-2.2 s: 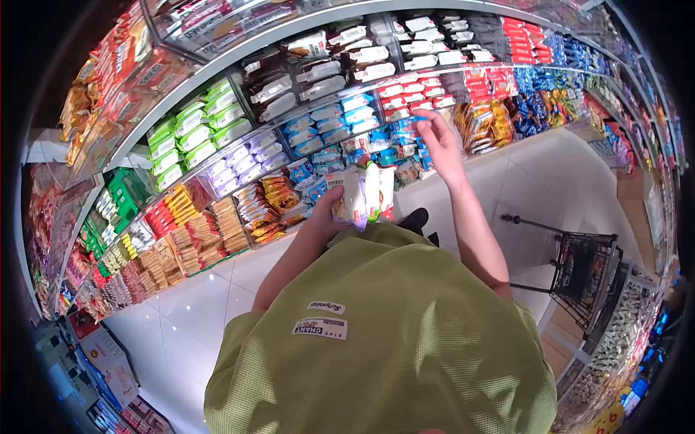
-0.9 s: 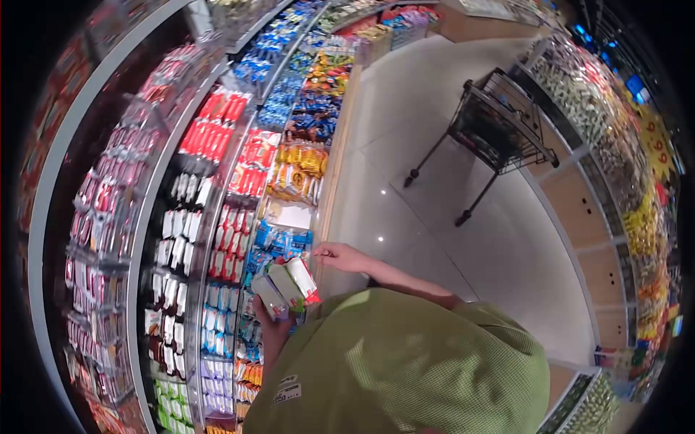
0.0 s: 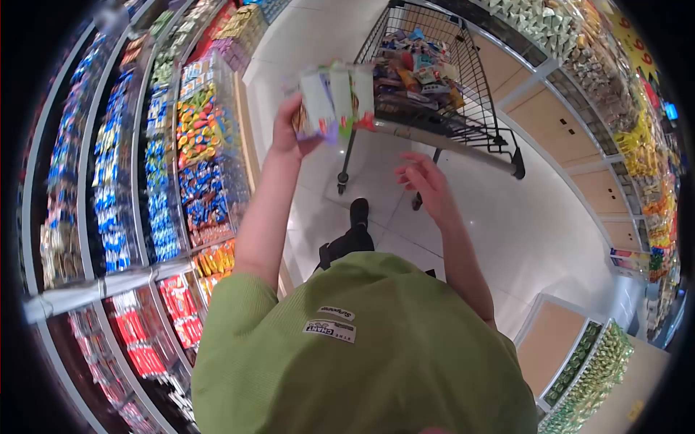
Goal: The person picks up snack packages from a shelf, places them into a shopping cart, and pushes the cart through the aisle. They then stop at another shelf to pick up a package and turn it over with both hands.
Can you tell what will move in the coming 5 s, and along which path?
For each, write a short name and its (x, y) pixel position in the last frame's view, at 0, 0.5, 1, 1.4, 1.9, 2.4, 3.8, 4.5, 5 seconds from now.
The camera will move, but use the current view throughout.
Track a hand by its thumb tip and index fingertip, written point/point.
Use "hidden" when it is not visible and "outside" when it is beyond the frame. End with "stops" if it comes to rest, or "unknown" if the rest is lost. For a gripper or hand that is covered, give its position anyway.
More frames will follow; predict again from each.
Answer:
bunch of white snack packs with colored ends: (331, 101) (425, 42) (412, 42) (461, 57) (463, 65) (462, 64) (451, 80) stops
black wire shopping cart: (424, 87) (424, 87) (417, 99) (417, 98) (423, 92) (422, 92) (423, 82) (414, 83) (415, 103)
left hand: (290, 92)/(326, 74) (425, 48)/(430, 39) (421, 38)/(414, 43) (466, 68)/(457, 48) (474, 67)/(451, 58) (468, 66)/(449, 54) (421, 50)/(412, 51) (377, 109)/(363, 121) (402, 164)/(393, 175)
right hand: (408, 170)/(401, 156) (490, 125)/(490, 121) (492, 130)/(487, 127) (488, 130)/(485, 125) (489, 125)/(489, 118) (487, 124)/(487, 118) (490, 120)/(489, 115) (494, 120)/(491, 117) (519, 158)/(517, 156)

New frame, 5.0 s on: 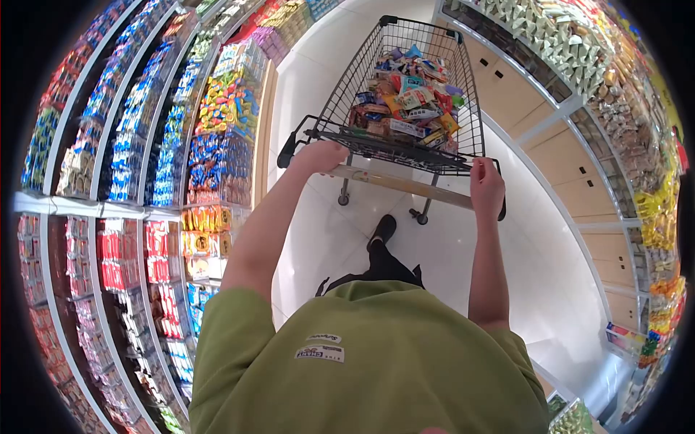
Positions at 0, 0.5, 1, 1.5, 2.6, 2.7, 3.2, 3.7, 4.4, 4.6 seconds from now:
black wire shopping cart: (404, 109) (411, 151) (457, 192) (491, 249) (560, 261) (562, 261) (570, 261) (551, 278) (512, 268) (504, 259)
left hand: (343, 152)/(337, 163) (372, 222)/(365, 222) (424, 261)/(413, 263) (482, 299)/(469, 301) (565, 278)/(556, 283) (565, 277)/(556, 283) (574, 266)/(569, 271) (568, 255)/(566, 257) (537, 223)/(535, 227) (529, 205)/(526, 209)
right hand: (476, 163)/(477, 162) (493, 192)/(496, 191) (512, 198)/(513, 191) (534, 218)/(532, 208) (567, 195)/(563, 191) (568, 196)/(565, 192) (570, 191)/(568, 189) (544, 188)/(540, 185) (456, 184)/(445, 174) (432, 175)/(418, 167)

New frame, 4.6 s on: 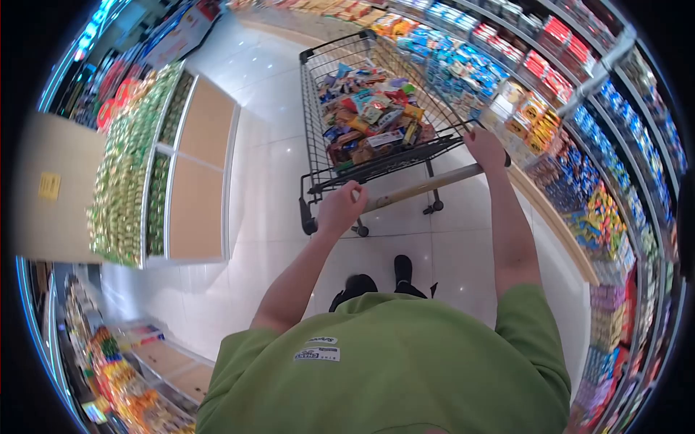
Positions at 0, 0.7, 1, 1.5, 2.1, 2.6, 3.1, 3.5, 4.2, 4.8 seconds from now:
black wire shopping cart: (371, 117) (418, 198) (438, 222) (504, 260) (555, 308) (571, 343) (585, 356) (600, 355) (607, 357) (612, 366)
left hand: (365, 193)/(359, 195) (400, 261)/(391, 265) (419, 287)/(407, 290) (463, 321)/(450, 324) (519, 355)/(506, 357) (542, 377)/(531, 379) (555, 389)/(546, 391) (573, 385)/(564, 388) (581, 383)/(573, 384) (591, 389)/(585, 389)
right hand: (465, 135)/(472, 140) (509, 202)/(510, 201) (516, 224)/(519, 222) (542, 262)/(542, 255) (580, 294)/(579, 288) (593, 323)/(591, 317) (600, 339)/(599, 333) (613, 338)/(612, 333) (620, 343)/(619, 339) (622, 352)/(622, 349)

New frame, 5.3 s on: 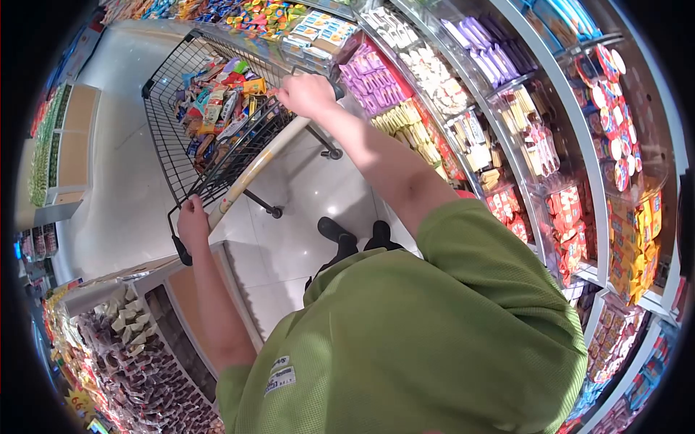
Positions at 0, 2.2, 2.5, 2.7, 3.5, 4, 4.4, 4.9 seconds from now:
black wire shopping cart: (217, 119) hidden (285, 170) (286, 171) (292, 173) (293, 171) (279, 177) (253, 176)

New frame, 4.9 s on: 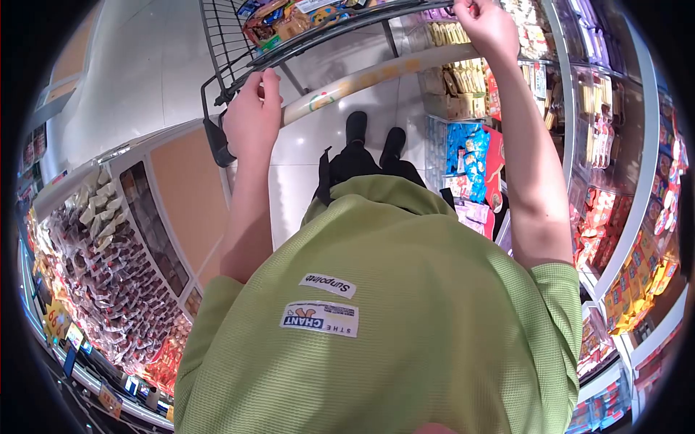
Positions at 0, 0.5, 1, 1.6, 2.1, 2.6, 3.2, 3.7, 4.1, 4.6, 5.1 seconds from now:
black wire shopping cart: (293, 20) (292, 22) (305, 19) (320, 9) (318, 10) outside outside outside outside stops
left hand: (272, 72)/(273, 85) (269, 66)/(273, 75) (266, 65)/(270, 75) (267, 62)/(266, 75) (267, 62)/(264, 75) (267, 62)/(263, 75) (269, 62)/(263, 74) (246, 50)/(258, 63) outside (549, 433)/(556, 418) outside
right hand: outside/(467, 4) outside/(471, 2) outside/(473, 1) outside (551, 365)/(540, 371) (575, 354)/(552, 353) (593, 431)/(580, 423) (604, 398)/(614, 368) (555, 414)/(550, 405) outside (518, 429)/(522, 422)

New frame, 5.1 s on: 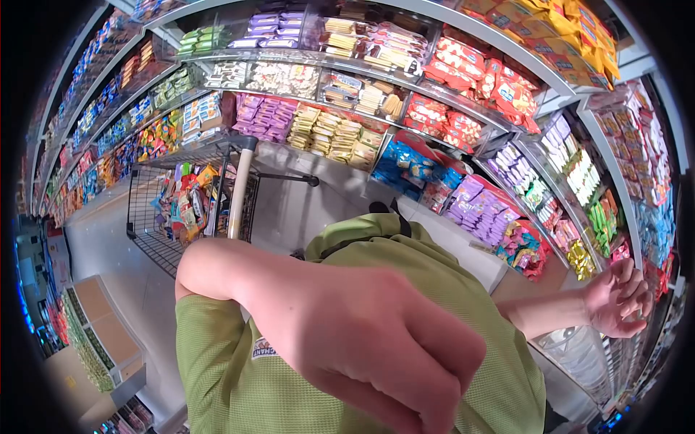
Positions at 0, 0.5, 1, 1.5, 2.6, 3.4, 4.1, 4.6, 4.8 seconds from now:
red snack package: (507, 95) (507, 95) (507, 95) (507, 95) (507, 95) (503, 93) (508, 105) (456, 120) (458, 119)
left hand: outside/(440, 432) (446, 415)/(471, 394) (370, 106)/(378, 139) (407, 143)/(408, 137) (405, 129)/(417, 141) (406, 119)/(416, 130) (434, 117)/(442, 128) (457, 119)/(455, 121) (449, 111)/(454, 120)
right hand: (642, 326)/(640, 313) (634, 209)/(618, 199) (520, 128)/(524, 123) (478, 113)/(480, 99) (515, 119)/(518, 111) (515, 106)/(517, 105) (538, 102)/(537, 102) (498, 118)/(493, 118) (483, 122)/(480, 117)

